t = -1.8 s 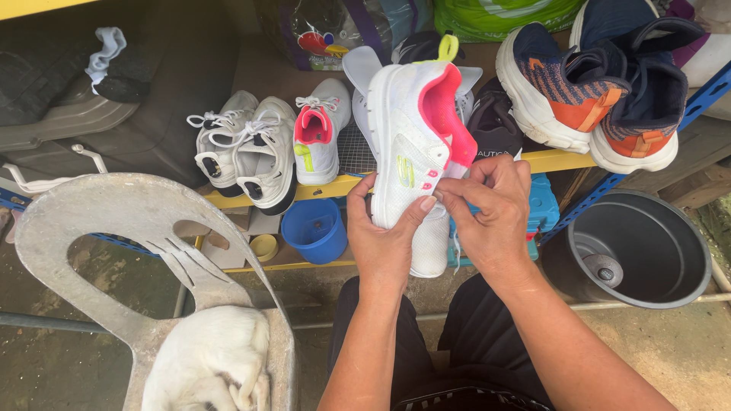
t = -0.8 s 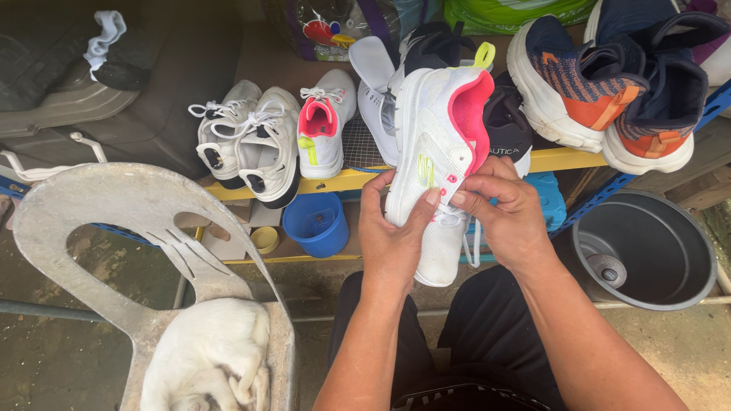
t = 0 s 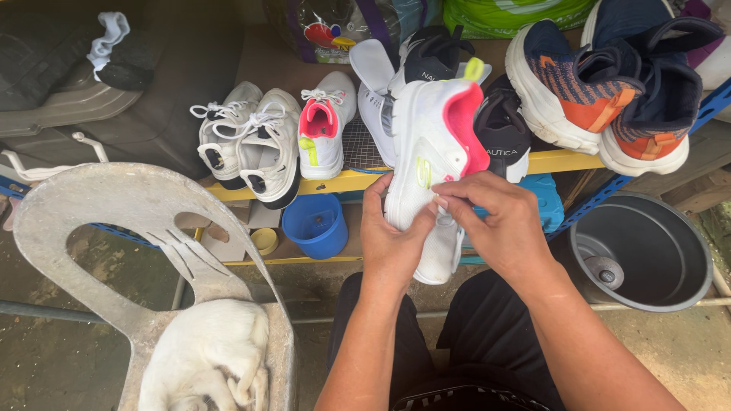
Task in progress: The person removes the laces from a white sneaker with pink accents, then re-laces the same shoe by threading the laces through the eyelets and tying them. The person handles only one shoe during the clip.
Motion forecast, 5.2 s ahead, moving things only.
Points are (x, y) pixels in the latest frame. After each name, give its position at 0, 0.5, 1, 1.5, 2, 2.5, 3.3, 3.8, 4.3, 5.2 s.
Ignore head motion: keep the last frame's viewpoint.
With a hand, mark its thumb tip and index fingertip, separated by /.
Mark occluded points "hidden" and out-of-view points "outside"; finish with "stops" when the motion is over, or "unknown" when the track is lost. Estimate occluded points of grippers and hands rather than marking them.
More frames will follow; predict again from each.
white sneaker with pink lining: (434, 171) (437, 207) (433, 211) (449, 218) (428, 179) (420, 175) (429, 176) (437, 189) (449, 191) (442, 168)
white shoelace: (442, 205) (506, 125) (436, 235) (455, 206) (431, 197) (443, 192) (441, 187) (454, 200) (461, 200) (450, 175)
left hand: (436, 203)/(397, 172) (420, 228)/(416, 185) (420, 216)/(416, 183) (435, 236)/(435, 191) (401, 195)/(392, 165) (391, 193)/(382, 164) (378, 183)/(348, 164) (407, 192)/(398, 192) (408, 198)/(409, 195) (398, 184)/(417, 178)
right hand: (445, 207)/(441, 184) (631, 31)/(636, 35) (451, 203)/(442, 191) (461, 111)/(471, 97) (465, 179)/(473, 177) (470, 191)/(479, 190) (468, 203)/(470, 155) (486, 198)/(490, 150) (501, 159)/(514, 138) (472, 200)/(481, 186)

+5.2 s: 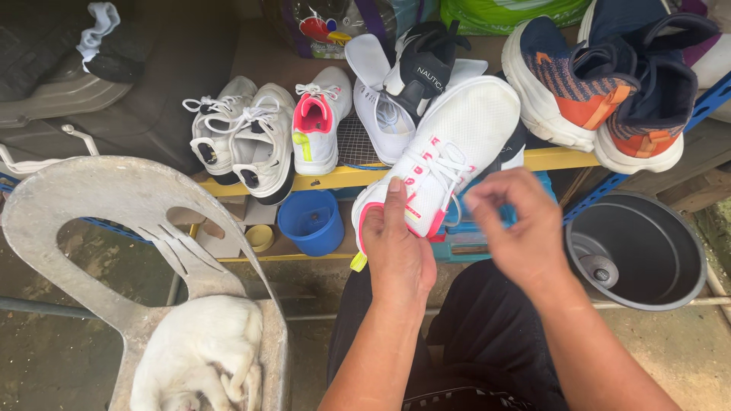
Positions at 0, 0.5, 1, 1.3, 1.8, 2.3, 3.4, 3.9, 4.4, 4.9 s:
white sneaker with pink lining: (440, 166) (442, 163) (442, 157) (429, 161) (419, 172) (436, 216) (441, 223) (379, 199) (372, 198) (396, 180)
white shoelace: (448, 174) (458, 177) (465, 182) (459, 182) (451, 177) (490, 194) (495, 166) (507, 133) (552, 141) (421, 190)
left hand: (395, 182)/(414, 176) (400, 187)/(418, 182) (407, 188)/(417, 189) (400, 189)/(408, 186) (410, 199)/(411, 186) (484, 254)/(480, 234) (471, 252)/(461, 256) (361, 209)/(368, 214) (352, 207)/(362, 212) (370, 198)/(387, 188)
right hand: (469, 198)/(478, 185) (462, 205)/(471, 187) (475, 203)/(469, 205) (469, 202)/(467, 207) (451, 185)/(457, 175) (442, 151)/(444, 146) (480, 116)/(479, 119) (659, 60)/(659, 46) outside (424, 208)/(423, 203)

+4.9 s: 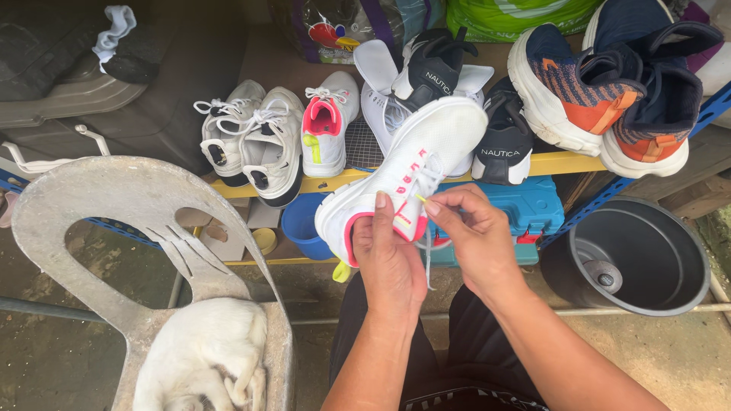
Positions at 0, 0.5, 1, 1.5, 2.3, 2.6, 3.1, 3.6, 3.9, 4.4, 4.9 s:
white sneaker with pink lining: (402, 180) (416, 179) (409, 194) (404, 193) (428, 189) (437, 185) (439, 183) (428, 187) (426, 189) (413, 190) (416, 211)
white shoelace: (426, 192) (439, 184) (439, 193) (446, 190) (461, 194) (473, 194) (490, 188) (486, 188) (483, 190) (458, 195) (536, 156)
left hand: (377, 197)/(393, 189) (398, 200)/(406, 184) (391, 201)/(398, 189) (407, 204)/(416, 194) (416, 209)/(416, 193) (426, 207)/(433, 201) (443, 204)/(453, 199) (445, 202)/(444, 189) (458, 204)/(448, 187) (438, 205)/(440, 194) (429, 213)/(418, 238)
right hand: (429, 210)/(428, 205) (439, 203)/(439, 197) (429, 219)/(431, 209) (438, 212)/(438, 204) (443, 218)/(445, 211) (458, 210)/(464, 208) (471, 205)/(477, 197) (471, 206)/(477, 200) (470, 210)/(476, 202) (457, 213)/(462, 188) (681, 77)/(670, 80)

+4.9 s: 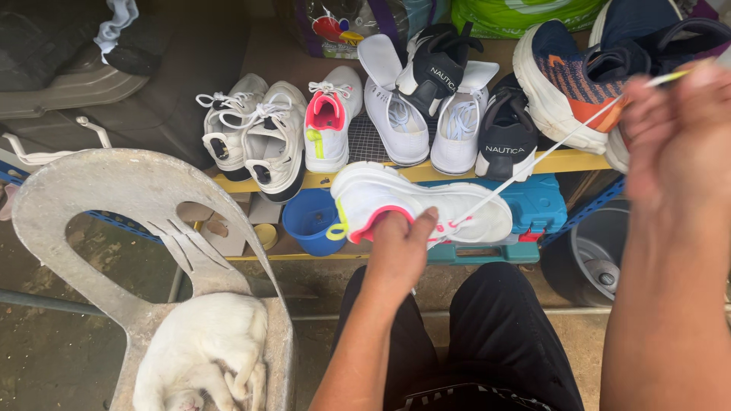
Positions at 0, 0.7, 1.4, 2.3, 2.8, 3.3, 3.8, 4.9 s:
white sneaker with pink lining: (420, 208) (430, 221) (442, 227) (440, 223) (437, 185) (441, 188) (429, 188) (434, 185)
white shoelace: (543, 154) (447, 224) (457, 209) (448, 212) (451, 192) (457, 200) (463, 185) (470, 193)
left hand: (434, 209)/(422, 234) (415, 197)/(427, 208) (426, 201)/(435, 220) (403, 193)/(424, 202) (396, 188)/(429, 187) (392, 191)/(418, 183) (403, 195)/(431, 208) (417, 205)/(435, 233)
right hand: (694, 75)/(683, 78) (452, 190)/(456, 182) (447, 143)/(456, 140) (470, 119)/(484, 99) (453, 217)/(464, 200) (454, 218)/(475, 206) (457, 204)/(462, 193) (498, 187)/(502, 172)

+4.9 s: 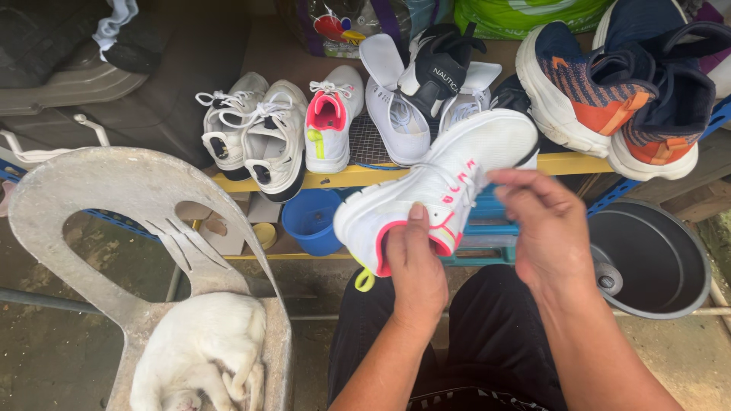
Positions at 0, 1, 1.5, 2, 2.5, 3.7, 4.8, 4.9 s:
white sneaker with pink lining: (434, 186) (433, 193) (438, 102) (422, 110) (422, 121) (429, 131) (418, 134) (421, 129)
white shoelace: (471, 194) (458, 202) (428, 106) (422, 125) (425, 121) (421, 126) (418, 127) (421, 132)
left hand: (416, 206)/(435, 234) (398, 193)/(425, 184) (389, 142)/(413, 112) (399, 150)/(414, 140) (379, 140)/(373, 120) (400, 135)/(408, 138) (390, 168)/(393, 182) (426, 195)/(426, 208)
right hand: (498, 188)/(503, 173) (501, 153)/(502, 145) (494, 136)/(503, 115) (426, 138)/(417, 115) (419, 139)/(423, 118) (420, 139)/(428, 133) (443, 147)/(455, 150) (443, 151)/(454, 149)

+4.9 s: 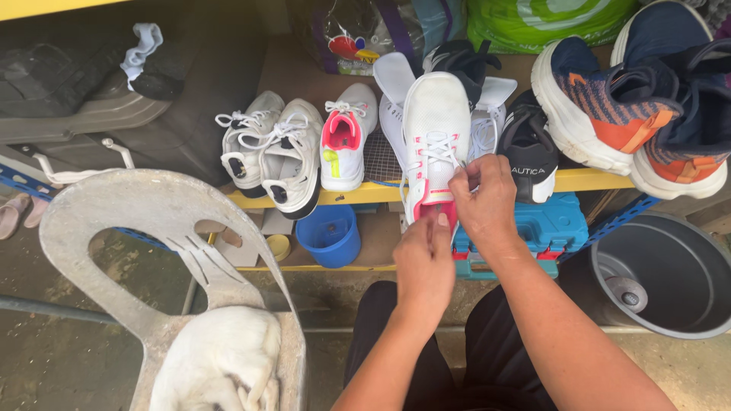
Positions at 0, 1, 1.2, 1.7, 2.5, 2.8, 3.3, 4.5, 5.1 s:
white sneaker with pink lining: (436, 151) (467, 171) (465, 177) (432, 169) (456, 218) (447, 217) (404, 188) (475, 220) (448, 202)
white shoelace: (436, 154) (473, 205) (479, 212) (481, 208) (449, 182) (487, 185) (505, 225) (484, 235) (456, 220)
left hand: (442, 217)/(442, 229) (418, 195)/(431, 179) (426, 198)/(433, 180) (391, 189)/(413, 167) (508, 253)/(491, 251) (482, 239)/(471, 248) (372, 202)/(393, 185) (435, 219)/(432, 253) (449, 230)/(409, 187)
right hand: (459, 172)/(470, 171) (481, 215)/(484, 216) (484, 224)/(481, 219) (517, 225)/(507, 234) (453, 197)/(457, 181) (478, 153)/(473, 149) (644, 206)/(604, 196) (485, 220)/(478, 207) (510, 207)/(507, 199)

